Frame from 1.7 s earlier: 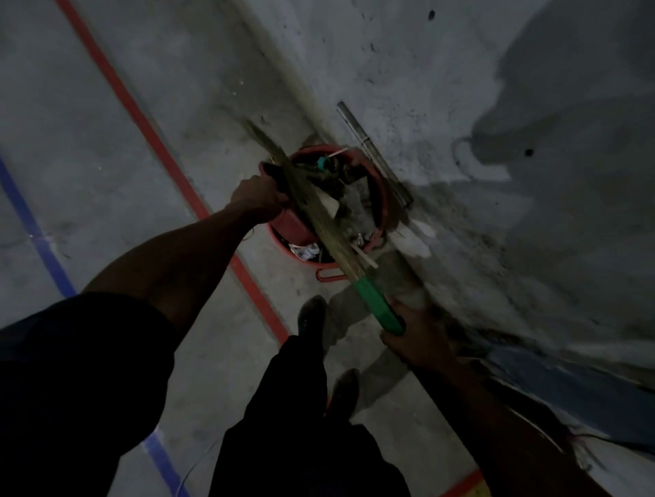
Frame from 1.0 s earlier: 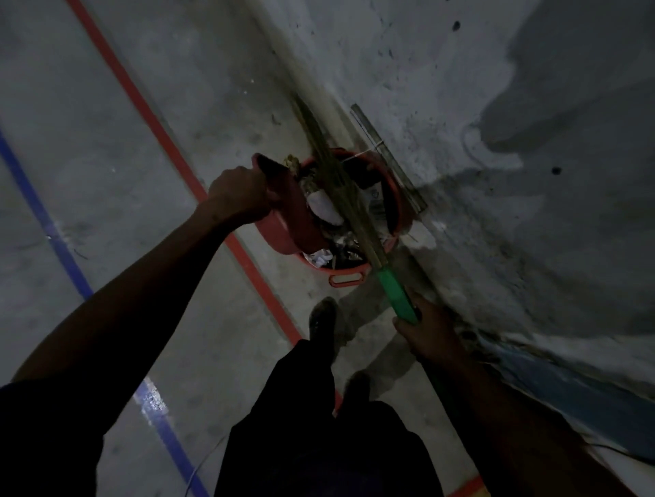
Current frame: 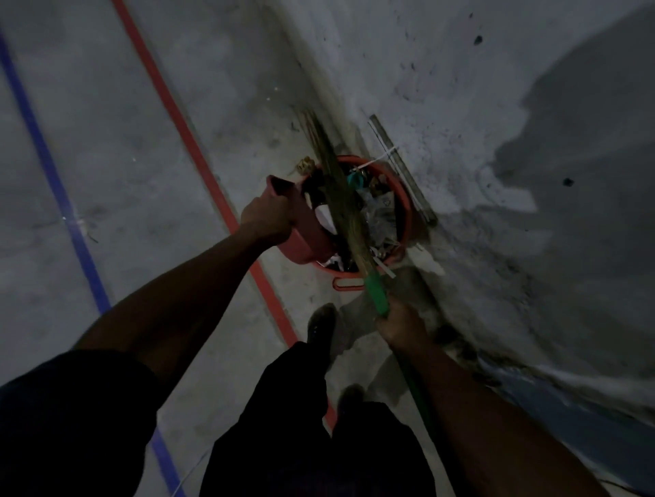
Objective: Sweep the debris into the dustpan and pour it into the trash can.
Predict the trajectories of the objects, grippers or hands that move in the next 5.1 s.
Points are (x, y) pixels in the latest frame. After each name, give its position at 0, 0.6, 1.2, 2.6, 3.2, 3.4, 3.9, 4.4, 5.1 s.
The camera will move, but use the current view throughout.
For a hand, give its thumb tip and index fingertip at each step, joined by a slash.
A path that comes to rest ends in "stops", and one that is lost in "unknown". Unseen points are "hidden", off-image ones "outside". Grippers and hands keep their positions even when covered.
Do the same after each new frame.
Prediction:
grass broom with green handle: (372, 280) (389, 349) (113, 401) outside outside (12, 266) (39, 278) (47, 247) (65, 207)
red plastic dustpan: (300, 225) (247, 332) outside outside outside outside outside outside outside
left hand: (290, 217)/(284, 212) (225, 373)/(209, 359) outside outside outside outside outside outside (6, 287)/(5, 293)
right hand: (375, 317)/(381, 303) (396, 396)/(392, 371) (159, 452)/(156, 422) outside outside (3, 286)/(24, 280) (33, 301)/(48, 288) (54, 266)/(62, 249) (78, 225)/(78, 205)

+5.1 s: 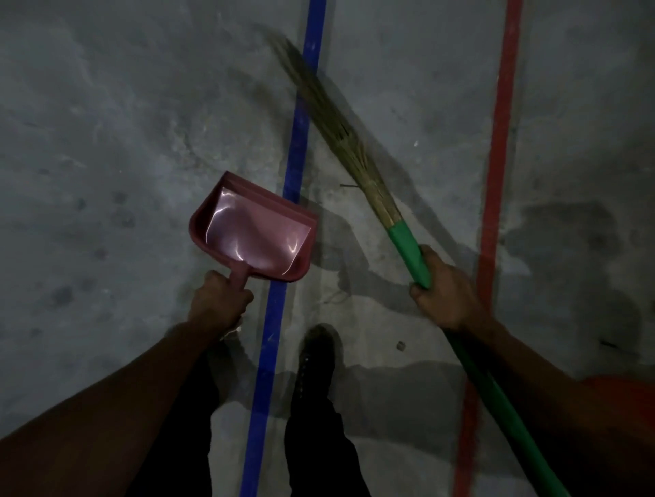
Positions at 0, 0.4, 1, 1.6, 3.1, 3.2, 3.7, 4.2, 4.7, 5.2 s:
grass broom with green handle: (400, 232) (414, 195) (399, 286) (406, 216) (398, 216) (395, 218) (352, 268) (344, 261) (359, 241) (371, 235)
red plastic dustpan: (255, 230) (278, 229) (286, 236) (286, 241) (291, 225) (292, 222) (282, 214) (277, 212) (265, 214) (263, 214)
small bits of debris: (348, 183) (348, 183) (348, 183) (348, 183) (348, 183) (348, 183) (298, 198) (292, 199) (284, 190) (283, 190)
left hand: (246, 295)/(234, 295) (266, 286)/(255, 284) (272, 291)/(266, 293) (271, 296)/(262, 297) (269, 249)/(260, 255) (267, 244)/(257, 246) (259, 225)/(247, 222) (254, 225)/(244, 222) (232, 229)/(225, 224) (229, 231)/(223, 228)
right hand: (412, 282)/(420, 243) (431, 233)/(432, 194) (396, 333)/(407, 300) (406, 266)/(412, 234) (397, 253)/(407, 227) (394, 253)/(404, 229) (358, 309)/(367, 277) (357, 294)/(356, 263) (374, 272)/(374, 243) (383, 269)/(384, 238)

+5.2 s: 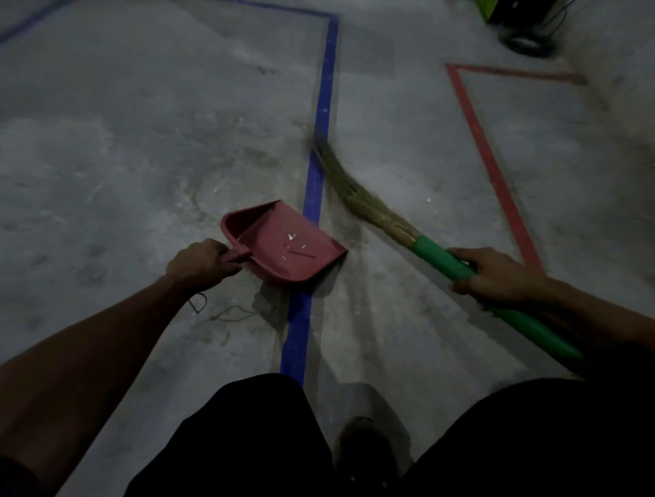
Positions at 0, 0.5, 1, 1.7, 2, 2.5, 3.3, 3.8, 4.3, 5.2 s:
grass broom with green handle: (424, 246) (412, 260) (380, 289) (389, 251) (444, 168) hidden hidden hidden hidden hidden
red plastic dustpan: (283, 243) (269, 245) (254, 255) (265, 232) (272, 167) hidden hidden hidden hidden hidden
small bits of debris: (296, 246) (282, 250) (270, 254) (275, 240) (285, 211) (321, 95) outside hidden outside hidden
left hand: (238, 262)/(229, 262) (224, 268)/(216, 264) (210, 276)/(199, 275) (224, 267)/(208, 278) (227, 226)/(203, 244) unknown
right hand: (452, 287)/(441, 251) (446, 306)/(433, 268) (420, 337)/(402, 294) (416, 299)/(409, 269) (460, 232)/(464, 217) unknown

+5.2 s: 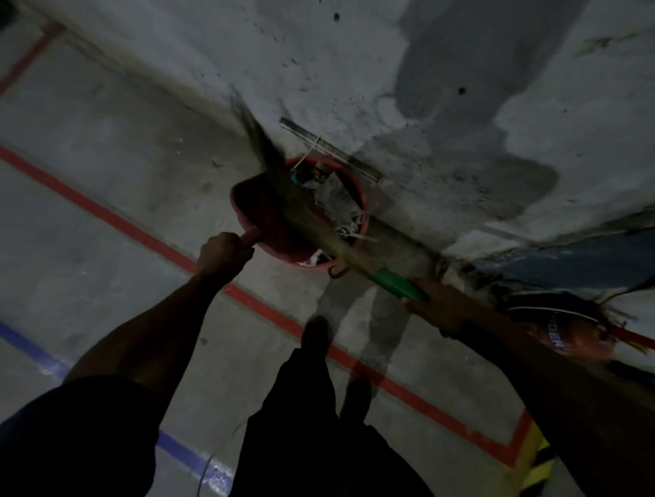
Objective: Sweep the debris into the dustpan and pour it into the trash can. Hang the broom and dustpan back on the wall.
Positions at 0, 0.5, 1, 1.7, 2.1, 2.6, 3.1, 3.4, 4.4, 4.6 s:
grass broom with green handle: (383, 277) (383, 281) (397, 269) (360, 270) (355, 269) (394, 365) outside outside outside outside
red plastic dustpan: (274, 219) (268, 215) (274, 212) (247, 204) (206, 227) (216, 414) outside outside outside outside
left hand: (248, 250)/(240, 259) (247, 241)/(236, 251) (244, 249)/(238, 261) (228, 244)/(219, 257) (194, 284)/(182, 300) (242, 429)/(246, 436) outside/(344, 469) outside outside outside
right hand: (402, 298)/(403, 277) (405, 306)/(404, 289) (408, 289)/(411, 274) (375, 293)/(380, 275) (364, 292)/(368, 282) (415, 414)/(415, 394) outside outside outside outside

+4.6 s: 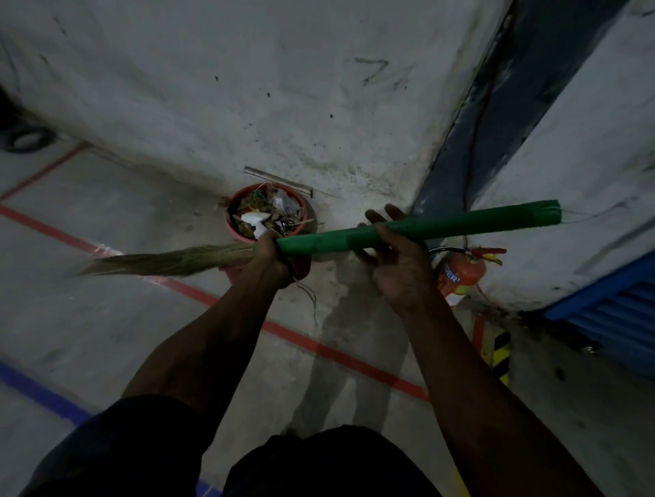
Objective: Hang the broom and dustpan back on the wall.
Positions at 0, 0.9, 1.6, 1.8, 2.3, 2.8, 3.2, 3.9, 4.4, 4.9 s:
grass broom with green handle: (307, 244) (375, 256) (378, 271) (382, 264) (392, 254) (393, 257) (385, 269) (482, 268) outside outside
red plastic dustpan: (251, 271) (286, 288) (319, 230) (322, 221) (324, 194) (325, 202) (320, 214) (393, 197) (606, 150) outside
left hand: (277, 229)/(306, 239) (271, 259)/(276, 263) (308, 161)/(313, 177) (305, 148)/(320, 162) (335, 92)/(323, 28) outside outside outside outside outside
right hand: (369, 231)/(381, 212) (388, 202)/(397, 200) (363, 226)/(365, 210) (367, 218)/(369, 208) (387, 187)/(388, 180) (385, 195)/(386, 189) (381, 212)/(380, 209) (527, 129)/(562, 113) outside outside

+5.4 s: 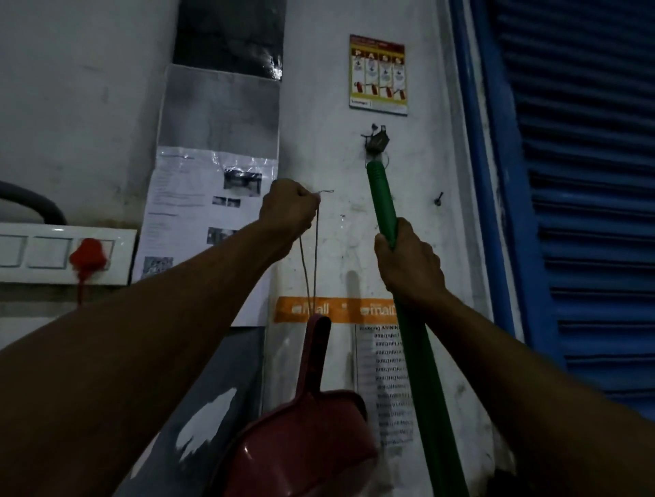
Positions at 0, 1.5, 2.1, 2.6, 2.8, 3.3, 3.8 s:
grass broom with green handle: (430, 400) (400, 362) stops
red plastic dustpan: (299, 446) (313, 388) (326, 424) (399, 416) (398, 395) (416, 319) (388, 277)
left hand: (318, 194)/(317, 209) (337, 179)/(333, 183) (320, 216)/(323, 218) (340, 199)/(336, 190) (353, 189)/(353, 180) (365, 165)/(373, 159) (362, 136)/(367, 113)
right hand: (378, 232)/(389, 233) (355, 221)/(349, 225) (362, 217)/(359, 220) (402, 182)/(402, 190) (415, 175)/(414, 184) (414, 152)/(418, 160) (406, 120)/(411, 122)

